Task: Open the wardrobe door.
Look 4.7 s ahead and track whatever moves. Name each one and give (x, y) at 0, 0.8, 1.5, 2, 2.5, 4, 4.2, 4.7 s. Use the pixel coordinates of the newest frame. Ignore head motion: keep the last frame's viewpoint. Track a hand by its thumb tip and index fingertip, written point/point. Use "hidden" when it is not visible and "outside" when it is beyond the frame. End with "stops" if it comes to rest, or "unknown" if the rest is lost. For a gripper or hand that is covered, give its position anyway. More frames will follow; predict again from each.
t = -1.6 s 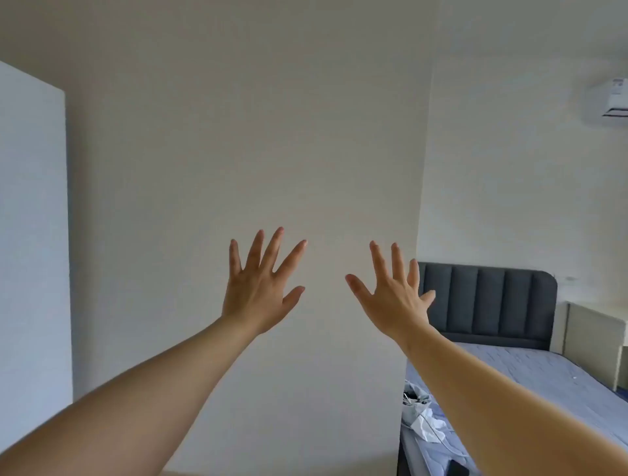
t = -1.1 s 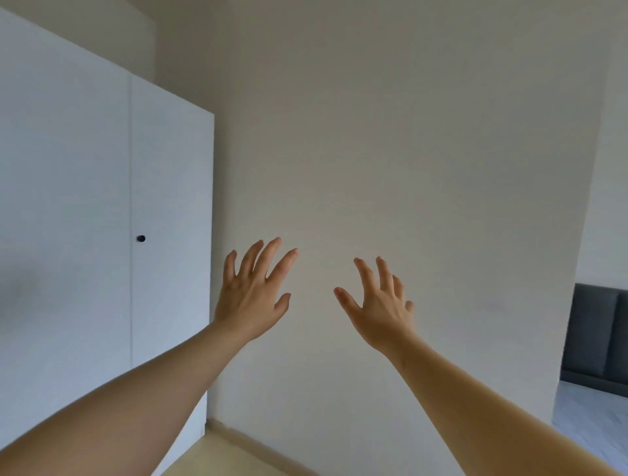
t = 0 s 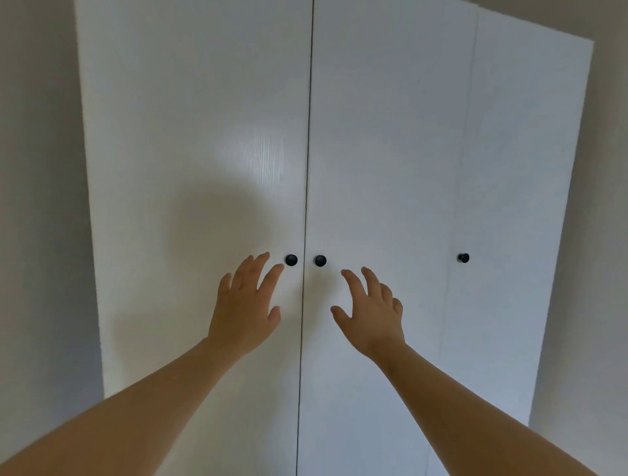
white middle wardrobe door: (381, 245) (381, 234) (397, 265) (477, 286) (536, 283) (470, 250) stops
left hand: (276, 301)/(277, 261) (282, 291)/(284, 253) (331, 289)/(335, 277) (460, 319)/(465, 307) (581, 329)/(581, 318) (293, 270)/(296, 260) (288, 261)/(290, 249) (296, 262)/(294, 262)
right hand: (333, 303)/(343, 267) (314, 260)/(312, 256) (359, 283)/(364, 280) (520, 325)/(521, 316) outside (335, 281)/(326, 280) (328, 280)/(319, 280) (331, 292)/(323, 292)

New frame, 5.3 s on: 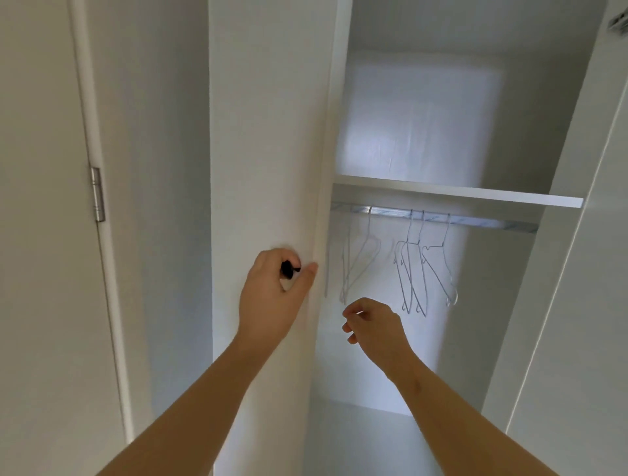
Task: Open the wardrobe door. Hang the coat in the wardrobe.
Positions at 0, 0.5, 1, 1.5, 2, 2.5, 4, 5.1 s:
white left wardrobe door: (270, 236) (186, 230) (97, 243) (83, 240) (97, 287) (97, 287) hidden hidden
left hand: (313, 264)/(305, 267) (191, 291)/(160, 266) (39, 299)/(19, 244) (38, 303)/outside (43, 335)/(1, 269) outside unknown
right hand: (352, 312)/(340, 314) (235, 296)/(221, 301) (123, 317)/(105, 318) (96, 315)/(81, 318) (111, 340)/(104, 329) outside unknown

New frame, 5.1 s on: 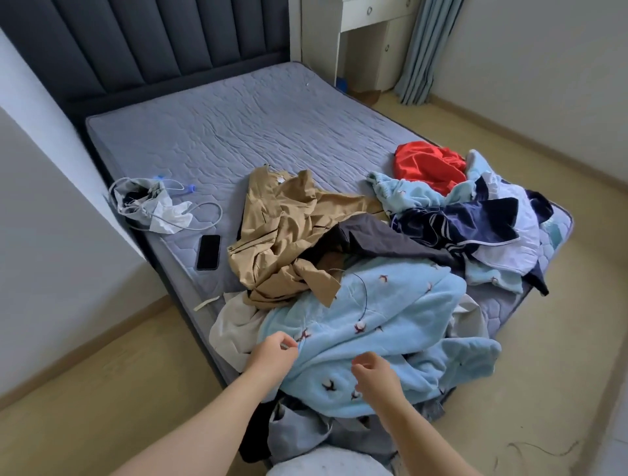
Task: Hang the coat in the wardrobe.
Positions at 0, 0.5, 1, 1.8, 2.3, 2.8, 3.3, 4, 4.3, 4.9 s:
tan and black coat: (304, 236) (304, 236) (304, 236) (300, 236) (313, 235) (310, 269) (314, 269) (321, 279) (316, 271) (321, 260)
left hand: (292, 345)/(297, 348) (335, 299)/(333, 297) (336, 283)/(327, 289) (333, 281)/(334, 280) (320, 289)/(332, 290) (316, 264)/(341, 258) (287, 290)/(274, 275) (323, 295)/(323, 289) (315, 291)/(332, 274) (295, 177)/(304, 174)
right hand: (358, 367)/(348, 363) (394, 300)/(386, 305) (423, 307)/(416, 306) (400, 308)/(393, 307) (383, 296)/(372, 279) (344, 272)/(343, 231) (350, 306)/(347, 305) (376, 284)/(357, 243) (357, 282)/(358, 287) (401, 240)/(397, 249)

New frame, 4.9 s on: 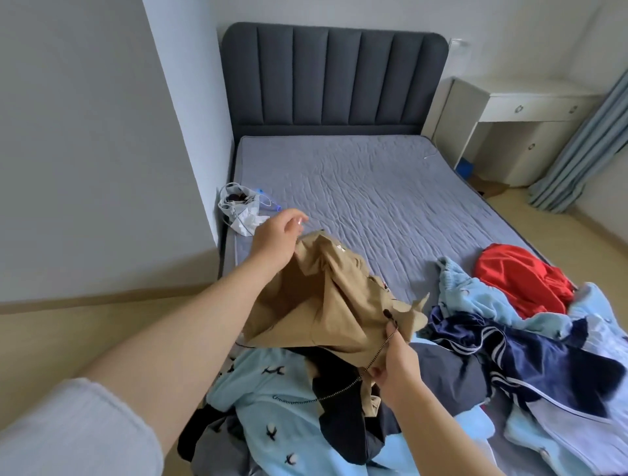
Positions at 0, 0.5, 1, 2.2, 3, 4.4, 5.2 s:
tan and black coat: (339, 314) (351, 321) (342, 314) (347, 328) (321, 146) (237, 309) (242, 188)
left hand: (296, 220)/(307, 220) (298, 344)/(309, 315) (306, 335)/(310, 323) (309, 325)/(307, 330) outside (216, 192)/(186, 161) outside
right hand: (384, 323)/(377, 330) (379, 346)/(389, 342) (358, 352)/(351, 349) (349, 397)/(359, 395) outside (286, 157)/(285, 169) (273, 168)/(323, 139)

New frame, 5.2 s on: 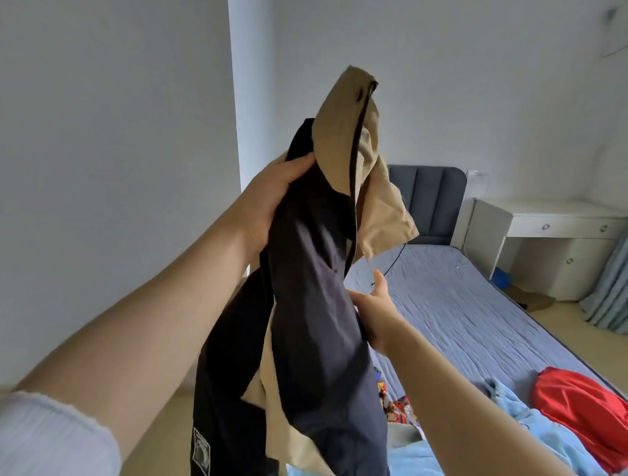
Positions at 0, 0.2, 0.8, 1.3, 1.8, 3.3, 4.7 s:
tan and black coat: (304, 304) (318, 315) (296, 380) (254, 390) (86, 460) outside hidden
left hand: (321, 154)/(329, 154) (323, 187)/(335, 198) (282, 286)/(287, 301) (226, 290)/(232, 289) (21, 353)/(30, 350) unknown
right hand: (330, 290)/(367, 267) (335, 285)/(339, 279) (337, 268)/(325, 268) (295, 315)/(290, 321) (61, 339)/(63, 343) outside unknown

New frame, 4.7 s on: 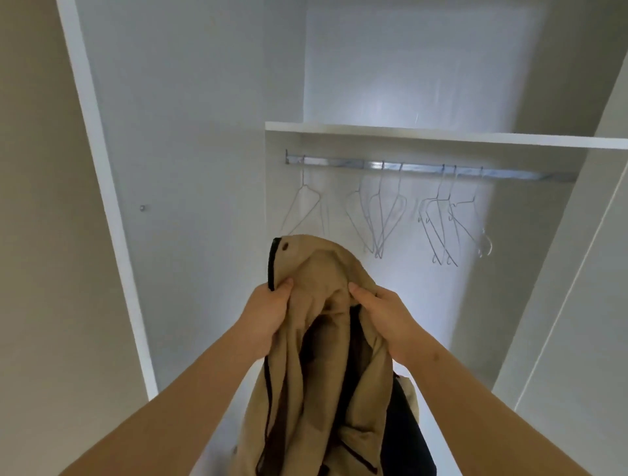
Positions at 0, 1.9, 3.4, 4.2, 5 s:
tan and black coat: (324, 368) (285, 234) (300, 299) (294, 306) (322, 300)
pink wire hanger: (301, 206) (302, 189) (374, 262) (390, 281) (375, 282)
left hand: (291, 274)/(298, 281) (255, 187)/(265, 186) (283, 217)/(284, 227) (273, 218)/(270, 221) (360, 290)/(372, 281)
right hand: (346, 281)/(340, 289) (292, 206)/(287, 207) (391, 253)/(390, 258) (385, 259)/(397, 274) (369, 265)/(368, 268)

